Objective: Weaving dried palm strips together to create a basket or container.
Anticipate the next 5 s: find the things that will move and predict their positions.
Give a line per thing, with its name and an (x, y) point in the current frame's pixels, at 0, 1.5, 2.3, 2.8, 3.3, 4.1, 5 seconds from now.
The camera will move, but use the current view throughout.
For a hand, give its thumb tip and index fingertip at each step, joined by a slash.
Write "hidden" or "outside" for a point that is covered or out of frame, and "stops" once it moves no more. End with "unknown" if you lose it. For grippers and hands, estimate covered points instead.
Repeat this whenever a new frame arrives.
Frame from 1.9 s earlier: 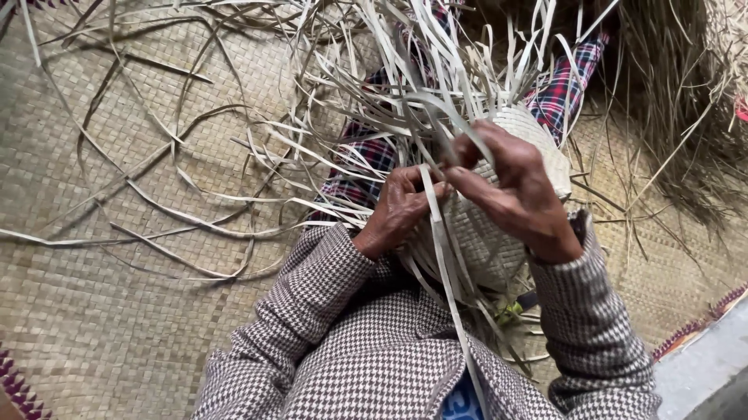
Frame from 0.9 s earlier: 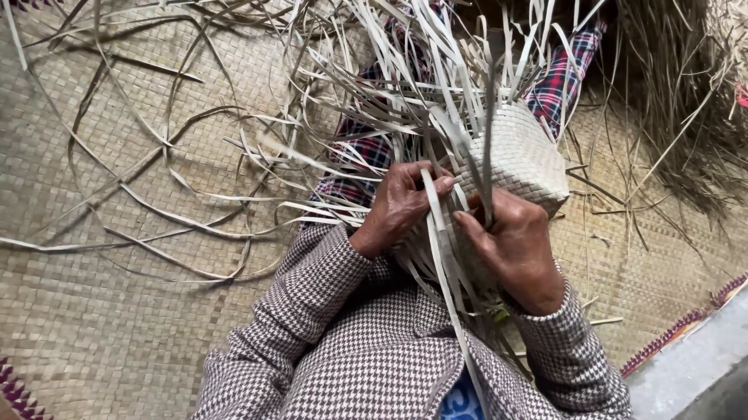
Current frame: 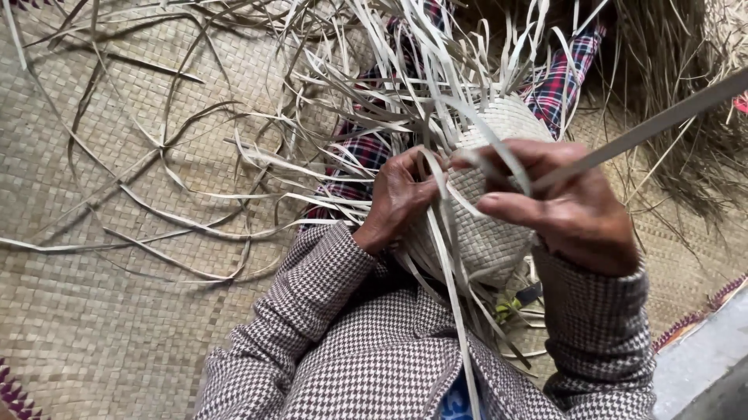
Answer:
partly woven palm-strip basket: (482, 190) (496, 182) (513, 198) (491, 188) stops
left hand: (449, 180)/(442, 172) (470, 162)/(453, 165) outside/(300, 1) unknown
right hand: (481, 200)/(462, 171) (444, 249)/(427, 255) (537, 324)/(510, 350) (601, 301)/(598, 299) (563, 215)/(616, 154) (532, 222)/(571, 180) (526, 225)/(569, 184)

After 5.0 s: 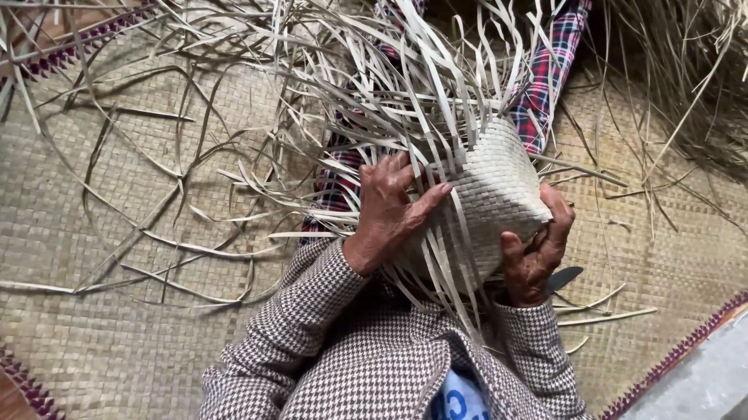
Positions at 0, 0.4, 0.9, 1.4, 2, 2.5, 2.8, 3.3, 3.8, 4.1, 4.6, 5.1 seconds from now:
left hand: (455, 182)/(425, 183) (453, 193)/(429, 185) (454, 197)/(430, 193) (453, 198)/(430, 193) (456, 187)/(398, 122) (406, 154)/(382, 128) (464, 265)/(462, 267) (353, 177)/(337, 180) (418, 197)/(417, 193) (422, 199)/(422, 198) (419, 198)/(417, 209) (418, 199)/(420, 207)
right hand: (502, 233)/(543, 186) (500, 232)/(541, 188) (521, 218)/(530, 200) (454, 181)/(450, 189) (617, 137)/(652, 140) outside (582, 152)/(590, 138) (474, 206)/(489, 163) (473, 200)/(493, 160) (454, 204)/(474, 143) (464, 202)/(472, 150) (467, 201)/(477, 150)

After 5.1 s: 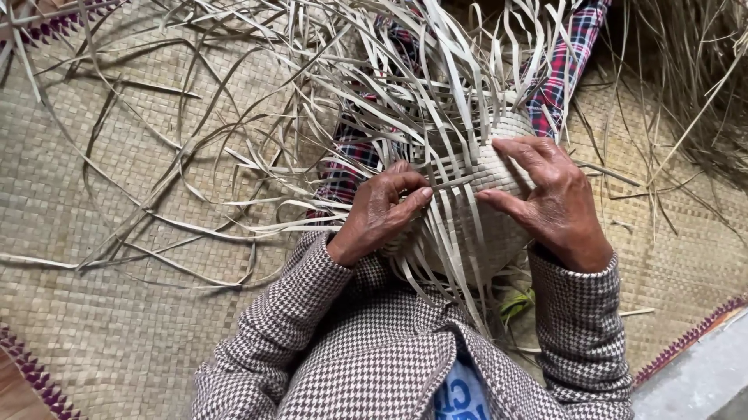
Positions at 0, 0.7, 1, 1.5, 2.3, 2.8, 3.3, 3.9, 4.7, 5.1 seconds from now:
partly woven palm-strip basket: (470, 199) (477, 197) (477, 193) (481, 187) (483, 185) (485, 188) (477, 182) stops
left hand: (430, 189)/(430, 198) (435, 195)/(434, 202) (436, 192)/(434, 197) (425, 195)/(430, 197) (422, 178)/(419, 190) (430, 179)/(426, 187) (429, 181)/(430, 192) (434, 185)/(433, 193) (434, 186)/(445, 186) (426, 180)/(435, 184)
right hand: (479, 194)/(492, 142) (444, 192)/(442, 184) (429, 177)/(434, 180) (434, 243)/(432, 251) (569, 331)/(563, 337) (628, 298)/(633, 300) (450, 204)/(464, 214) (451, 195)/(440, 194) (431, 159)/(434, 165) (458, 223)/(449, 222)

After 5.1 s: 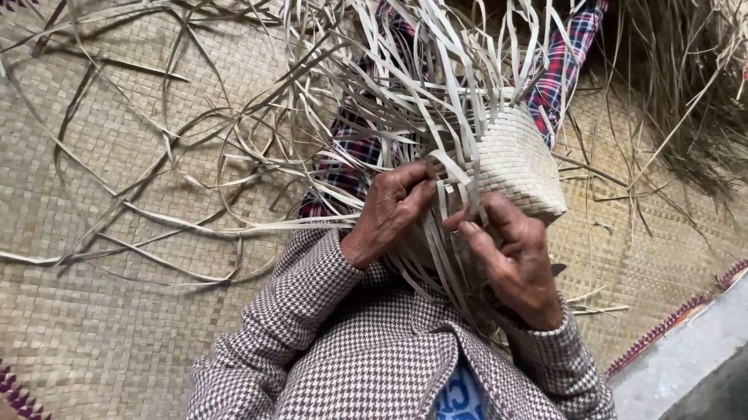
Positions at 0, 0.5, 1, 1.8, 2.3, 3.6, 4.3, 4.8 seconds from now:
left hand: (431, 183)/(440, 188) (440, 185)/(444, 180) (442, 181)/(443, 190) (442, 186)/(441, 188) (447, 180)/(445, 188) (450, 186)/(453, 181) (457, 183)/(456, 185) (444, 179)/(456, 174)
right hand: (465, 229)/(455, 228) (481, 233)/(487, 216) (443, 219)/(447, 222) (451, 161)/(451, 159) (446, 235)/(452, 235) (455, 171)/(462, 171) (592, 244)/(599, 218) outside/(513, 369)

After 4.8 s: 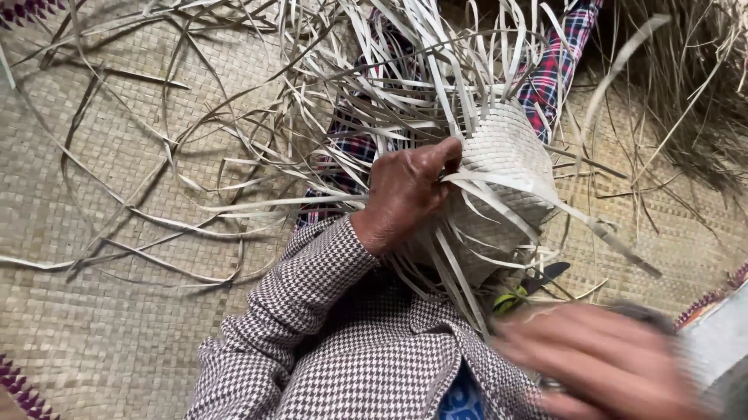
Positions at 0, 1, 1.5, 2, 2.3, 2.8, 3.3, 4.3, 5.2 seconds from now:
left hand: (441, 169)/(452, 163) (320, 19)/(344, 27) (457, 177)/(414, 187) (468, 185)/(450, 174) (465, 179)/(451, 165) (471, 167)/(426, 105) (497, 246)/(498, 252) (434, 183)/(424, 196) (426, 186)/(430, 193)
right hand: (539, 405)/(511, 350) (515, 356)/(528, 357) (552, 199)/(549, 194) (477, 165)/(475, 165) (468, 171)/(466, 168) (607, 120)/(622, 126) outside/(706, 164) (466, 196)/(478, 152) (423, 160)/(425, 158)

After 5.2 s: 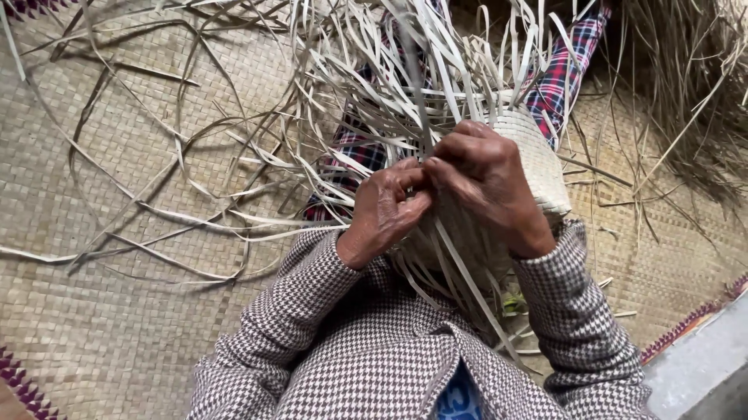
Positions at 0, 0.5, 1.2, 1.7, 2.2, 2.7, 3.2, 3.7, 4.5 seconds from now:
left hand: (432, 189)/(435, 197) (431, 182)/(434, 193) (435, 179)/(432, 189) (433, 177)/(431, 186) (439, 180)/(442, 188) (435, 169)/(431, 185) (435, 167)/(440, 173) (445, 177)/(440, 186) (444, 177)/(432, 186)
right hand: (430, 163)/(432, 161) (459, 241)/(443, 237) (449, 193)/(436, 190) (459, 155)/(456, 159) (431, 157)/(436, 161) (466, 219)/(452, 224) (444, 196)/(463, 195) (451, 149)/(441, 148) (441, 163)/(445, 163)

